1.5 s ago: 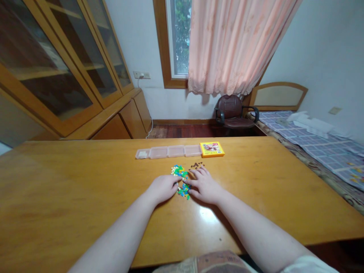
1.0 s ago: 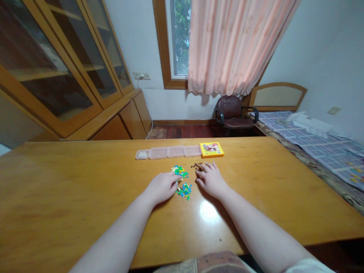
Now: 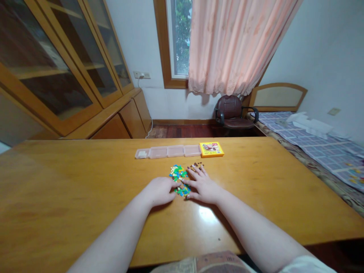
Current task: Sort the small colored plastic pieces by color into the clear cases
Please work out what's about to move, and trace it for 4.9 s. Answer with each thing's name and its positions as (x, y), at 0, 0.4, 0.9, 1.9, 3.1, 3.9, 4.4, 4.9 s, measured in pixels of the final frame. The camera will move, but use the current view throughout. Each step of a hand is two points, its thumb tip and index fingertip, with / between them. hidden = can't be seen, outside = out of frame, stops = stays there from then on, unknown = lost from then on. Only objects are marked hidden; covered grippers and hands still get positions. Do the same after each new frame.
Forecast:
left hand: (174, 193)/(181, 188) (176, 190)/(185, 181) (174, 193)/(182, 189) (173, 191)/(177, 193) (173, 188)/(176, 190) (173, 189)/(172, 193) (176, 192)/(181, 191) (177, 192)/(184, 187)
right hand: (186, 198)/(182, 180) (189, 197)/(185, 188) (188, 196)/(184, 182) (192, 184)/(191, 178) (184, 206)/(178, 187) (184, 198)/(181, 186) (190, 184)/(189, 179) (198, 181)/(195, 183)

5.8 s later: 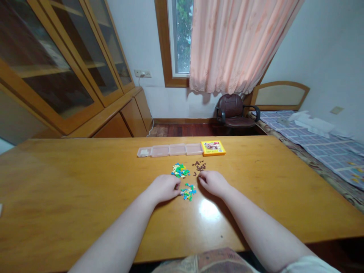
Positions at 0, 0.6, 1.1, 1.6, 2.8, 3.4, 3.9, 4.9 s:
left hand: (181, 191)/(177, 191) (177, 185)/(176, 187) (175, 186)/(178, 187) (174, 190)/(178, 192) (175, 185)/(179, 186) (176, 183)/(178, 183) (178, 184)/(180, 184) (178, 186)/(183, 185)
right hand: (201, 178)/(200, 180) (191, 190)/(186, 180) (191, 191)/(185, 180) (185, 209)/(179, 193) (187, 189)/(187, 178) (184, 199)/(182, 183) stops

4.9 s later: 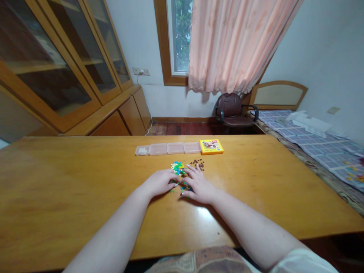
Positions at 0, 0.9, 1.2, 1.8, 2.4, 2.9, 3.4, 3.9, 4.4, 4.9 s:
left hand: (176, 184)/(181, 183) (178, 184)/(180, 184) (177, 184)/(180, 182) (177, 181)/(180, 180) (175, 173)/(174, 175) stops
right hand: (181, 196)/(179, 182) (179, 199)/(177, 181) (188, 184)/(185, 176) (190, 187)/(187, 185) (189, 184)/(188, 185) (191, 186)/(190, 184) (192, 180)/(192, 180) (191, 186)/(189, 185) stops

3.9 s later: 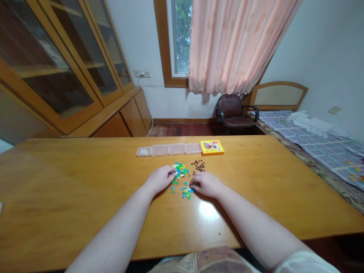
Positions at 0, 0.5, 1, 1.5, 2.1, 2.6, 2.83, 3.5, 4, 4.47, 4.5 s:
left hand: (177, 174)/(176, 177) (177, 174)/(175, 177) (177, 174)/(176, 177) (177, 174)/(176, 177) (177, 174)/(177, 176) (176, 173)/(175, 176) (176, 174)/(176, 177) (171, 176)/(172, 175) stops
right hand: (192, 187)/(190, 186) (192, 186)/(191, 187) (191, 185)/(190, 186) (196, 174)/(195, 174) (187, 187)/(183, 175) (195, 174)/(193, 166) (200, 169)/(191, 162) (197, 172)/(190, 166) stops

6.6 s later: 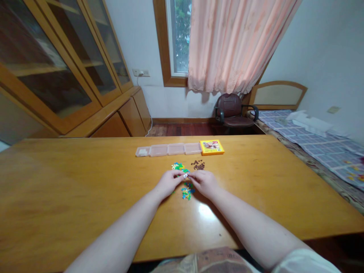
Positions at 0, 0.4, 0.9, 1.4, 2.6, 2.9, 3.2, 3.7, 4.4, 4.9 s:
small white plastic piece: (186, 175) (173, 169) hidden hidden hidden hidden hidden hidden hidden hidden
small white plastic piece: hidden hidden hidden hidden (186, 180) (185, 178) (177, 175) hidden hidden hidden
small white plastic piece: hidden hidden hidden hidden hidden hidden hidden hidden (187, 177) (171, 173)
left hand: (187, 177)/(188, 178) (174, 171)/(175, 171) (171, 178)/(173, 178) (173, 181)/(175, 181) (185, 179)/(184, 180) (184, 177)/(183, 179) (177, 176)/(177, 177) (176, 178)/(177, 179) (188, 178)/(186, 180) (171, 173)/(171, 173)
right hand: (190, 178)/(187, 177) (199, 169)/(197, 167) (196, 171)/(194, 167) (195, 172)/(192, 169) (187, 181)/(186, 179) (188, 180)/(186, 179) (196, 170)/(195, 171) (198, 168)/(197, 168) (188, 180)/(187, 179) (200, 166)/(200, 165)

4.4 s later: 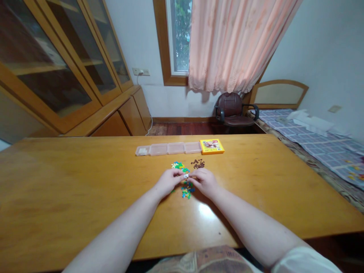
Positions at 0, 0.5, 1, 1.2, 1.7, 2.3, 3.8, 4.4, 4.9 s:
pile of small brown plastic pieces: (198, 164) (198, 164) (198, 164) (198, 164) (198, 164) (198, 164) (204, 163) (210, 164) (208, 161)
small white plastic piece: (187, 176) (171, 172) hidden hidden hidden hidden hidden hidden hidden
small white plastic piece: hidden hidden hidden (181, 172) (187, 175) (170, 162) hidden hidden hidden
left hand: (187, 177)/(186, 179) (171, 172)/(171, 172) (173, 172)/(172, 173) (181, 173)/(180, 174) (188, 176)/(191, 176) (171, 162)/(172, 162) (184, 174)/(184, 161) (182, 172)/(182, 161) (182, 170)/(181, 161)
right hand: (188, 179)/(187, 178) (200, 165)/(200, 165) (197, 166)/(196, 166) (190, 175)/(190, 172) (191, 176)/(188, 176) (191, 181)/(188, 173) (195, 174)/(197, 159) (199, 188)/(199, 168) (199, 170)/(202, 160)

